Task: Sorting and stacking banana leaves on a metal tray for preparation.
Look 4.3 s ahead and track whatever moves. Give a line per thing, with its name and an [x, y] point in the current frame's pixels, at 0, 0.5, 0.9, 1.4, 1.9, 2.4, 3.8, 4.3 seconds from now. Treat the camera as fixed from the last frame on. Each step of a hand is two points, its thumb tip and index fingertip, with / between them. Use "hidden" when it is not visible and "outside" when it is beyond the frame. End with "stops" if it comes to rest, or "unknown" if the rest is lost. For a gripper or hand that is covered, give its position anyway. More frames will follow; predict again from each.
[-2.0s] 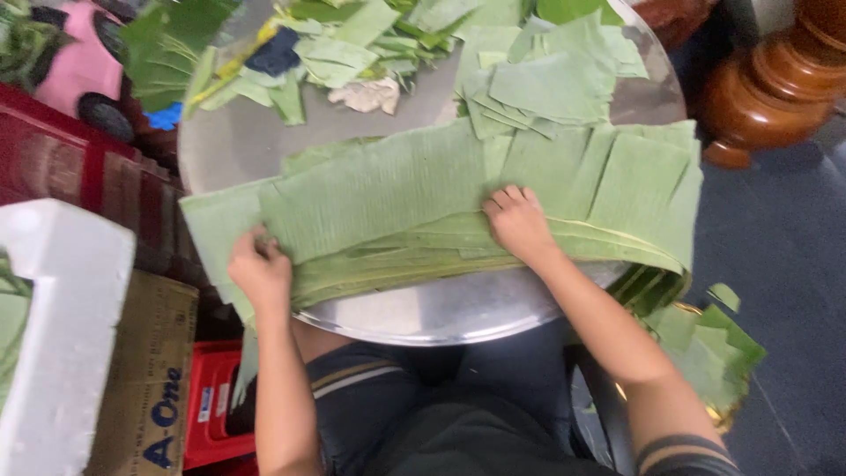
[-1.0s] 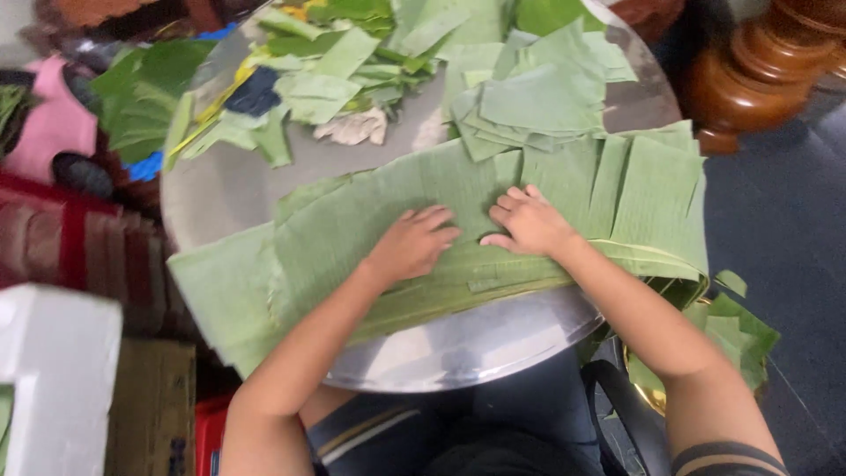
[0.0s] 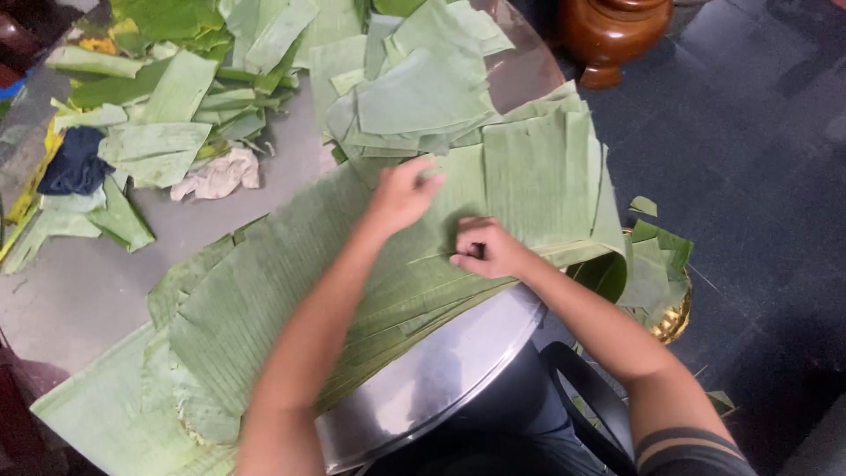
long tapered banana leaf: [545, 185] [556, 180] [591, 179] [495, 156] [487, 157] [511, 181] [518, 216] [519, 215]
left hand: [446, 182]/[441, 170] [517, 178]/[519, 127] [503, 151]/[522, 112] [263, 309]/[230, 281] [370, 293]/[383, 262] [393, 300]/[410, 272] [396, 306]/[413, 280] [387, 295]/[405, 273]
right hand: [445, 259]/[467, 259] [478, 274]/[491, 277] [602, 249]/[561, 247] [419, 204]/[421, 199] [434, 216]/[437, 217] [478, 229]/[479, 240] [368, 367]/[368, 363] [379, 348]/[376, 346]

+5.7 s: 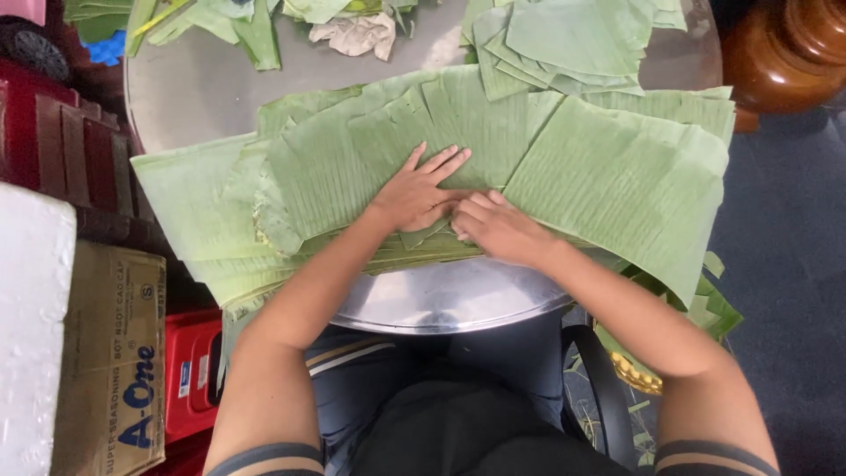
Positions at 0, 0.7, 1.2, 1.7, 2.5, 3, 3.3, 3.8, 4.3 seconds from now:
long tapered banana leaf: [615, 178] [633, 189] [690, 196] [573, 164] [394, 114] [367, 142] [366, 146] [368, 149] [352, 161]
thin leaf rib strip: hidden hidden hidden hidden hidden hidden hidden [455, 277] [383, 327]
split banana leaf piece: hidden hidden hidden [426, 142] [436, 170] stops
left hand: [457, 205]/[477, 193] [458, 208]/[482, 197] [432, 227]/[462, 193] [409, 222]/[411, 211] [324, 224]/[277, 193] [388, 205]/[401, 173] [405, 214]/[417, 181] [406, 228]/[415, 185] [431, 147]/[436, 126]
right hand: [453, 236]/[464, 228] [537, 264]/[539, 271] [652, 239]/[647, 255] unknown

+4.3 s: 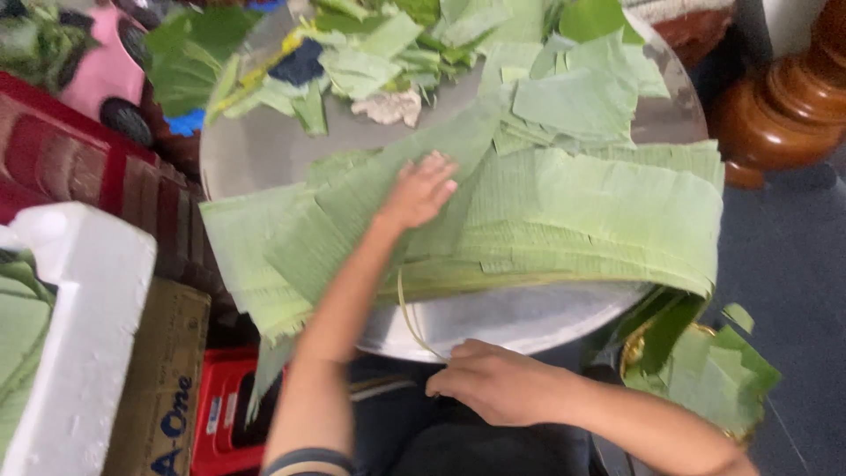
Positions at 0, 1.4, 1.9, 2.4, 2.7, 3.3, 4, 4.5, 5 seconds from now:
long tapered banana leaf: [383, 198] [384, 211] [385, 215] [442, 194] [459, 206] [616, 213] [588, 245] stops
torn banana leaf piece: hidden hidden hidden hidden hidden [378, 219] [530, 40] [563, 86] [563, 86]
split banana leaf piece: [452, 214] [452, 214] [452, 214] [452, 214] [452, 214] [452, 214] [452, 214] [440, 186] [425, 124]
left hand: [451, 185]/[455, 170] [518, 188]/[527, 164] [503, 192]/[499, 193] [549, 181]/[557, 171] [537, 198]/[546, 196] [388, 196]/[377, 169] [493, 0]/[500, 1] [483, 194]/[456, 177] [442, 165]/[447, 144]

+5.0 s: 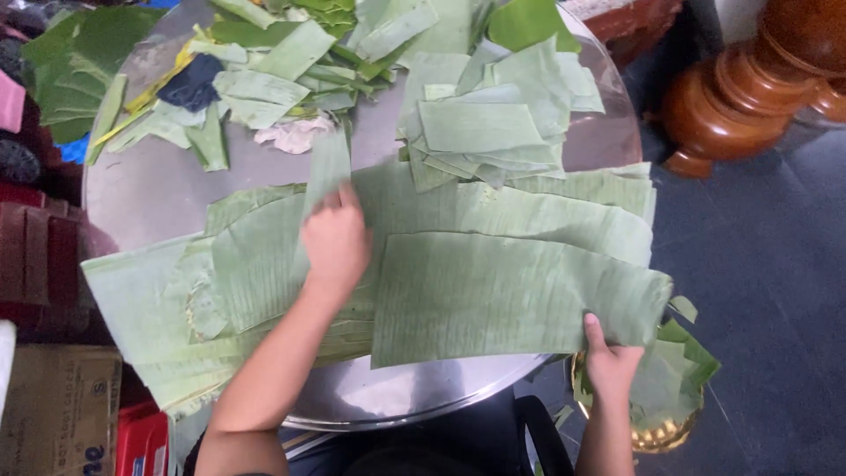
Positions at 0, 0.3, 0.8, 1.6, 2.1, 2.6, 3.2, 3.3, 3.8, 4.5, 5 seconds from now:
long tapered banana leaf: [516, 297] [510, 299] [491, 280] [406, 261] [397, 278] [402, 273] [398, 268] [399, 269] [397, 266] [401, 267] [447, 262]
split banana leaf piece: [330, 172] [451, 87] [487, 118] stops
left hand: [349, 222]/[351, 201] [461, 137]/[478, 103] [403, 316]/[395, 284] [369, 345]/[380, 312] [420, 349]/[422, 306] [423, 345]/[421, 301] [405, 318]/[399, 277] [407, 317]/[399, 276] [408, 313]/[402, 274] [408, 311]/[401, 271] [401, 298]/[398, 273]
right hand: [590, 316]/[618, 302] [590, 316]/[613, 303] [542, 285]/[548, 277] [482, 272]/[519, 243] [434, 293]/[496, 249] [438, 292]/[492, 256] [444, 289]/[454, 289] [444, 290]/[456, 285] [445, 290]/[457, 286] [438, 294]/[455, 292] [445, 286]/[456, 295]

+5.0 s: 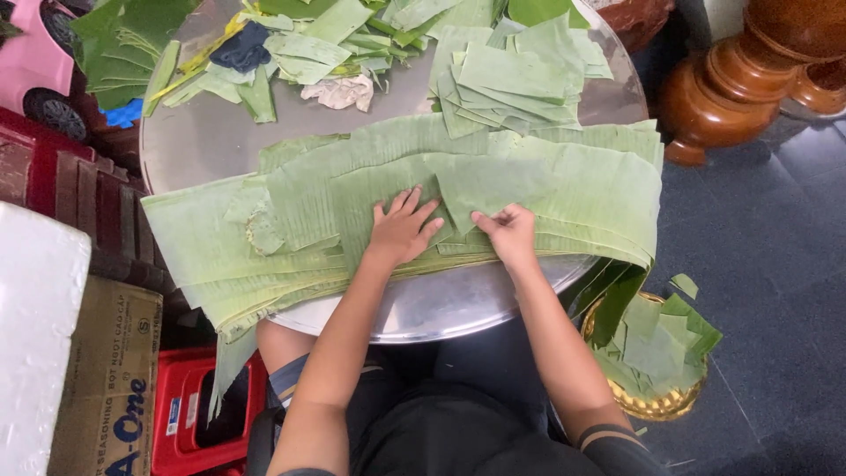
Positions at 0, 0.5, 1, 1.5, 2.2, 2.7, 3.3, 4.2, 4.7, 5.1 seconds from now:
broad ribbed banana leaf section: [311, 192] [311, 192] [311, 192] [311, 192] [311, 192] [375, 189] [401, 225] [420, 216] [414, 212] [413, 210]
long tapered banana leaf: [482, 188] [451, 192] [400, 215] [409, 203] [526, 66] stops
left hand: [442, 219]/[436, 204] [338, 202]/[336, 202] [360, 251]/[326, 222] [360, 260]/[355, 247] [343, 249]/[340, 237] [360, 230]/[348, 216] [400, 282]/[399, 248] [364, 219]/[347, 197] [392, 297]/[393, 255] [393, 295]/[394, 259]
right hand: [478, 215]/[489, 223] [417, 251]/[425, 247] [448, 221]/[465, 204] [449, 222]/[464, 199] [518, 115]/[526, 117] [456, 213]/[466, 180] [498, 228]/[523, 208] [507, 230]/[511, 228] [517, 217]/[520, 216] [516, 221]/[519, 221]

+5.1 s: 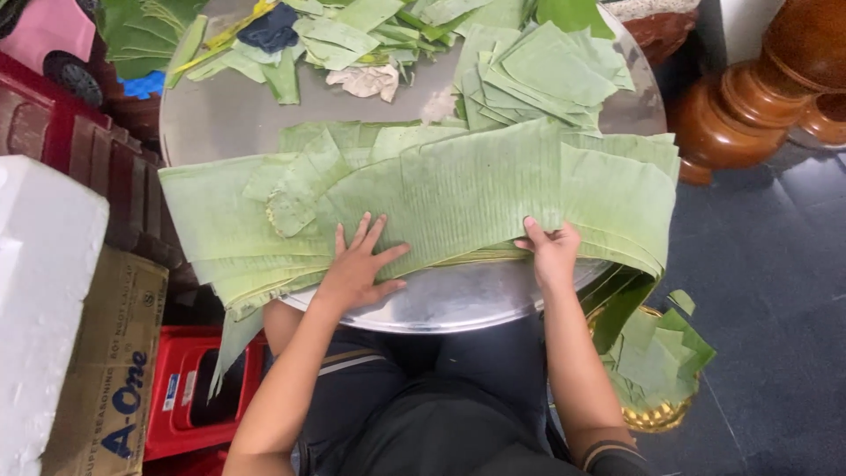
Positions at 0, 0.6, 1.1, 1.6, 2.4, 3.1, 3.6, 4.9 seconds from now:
broad ribbed banana leaf section: [443, 198] [436, 203] [387, 198] [379, 198] [434, 161] [426, 188] [428, 191] [396, 216]
long pale banana leaf: [615, 196] [615, 196] [615, 196] [615, 196] [615, 196] [615, 196] [615, 196] [654, 236]
left hand: [407, 285]/[409, 250] [427, 280]/[445, 246] [426, 265]/[430, 241] [435, 277]/[426, 259] [420, 270]/[433, 232] [413, 269]/[424, 242] [409, 271]/[423, 243] [407, 228]/[394, 196]
right hand: [531, 222]/[534, 222] [511, 233]/[520, 234] [382, 258]/[377, 246] [375, 257]/[366, 249] [508, 188]/[505, 186] [478, 220]/[492, 218] [463, 221]/[476, 230] [680, 247]/[698, 226]

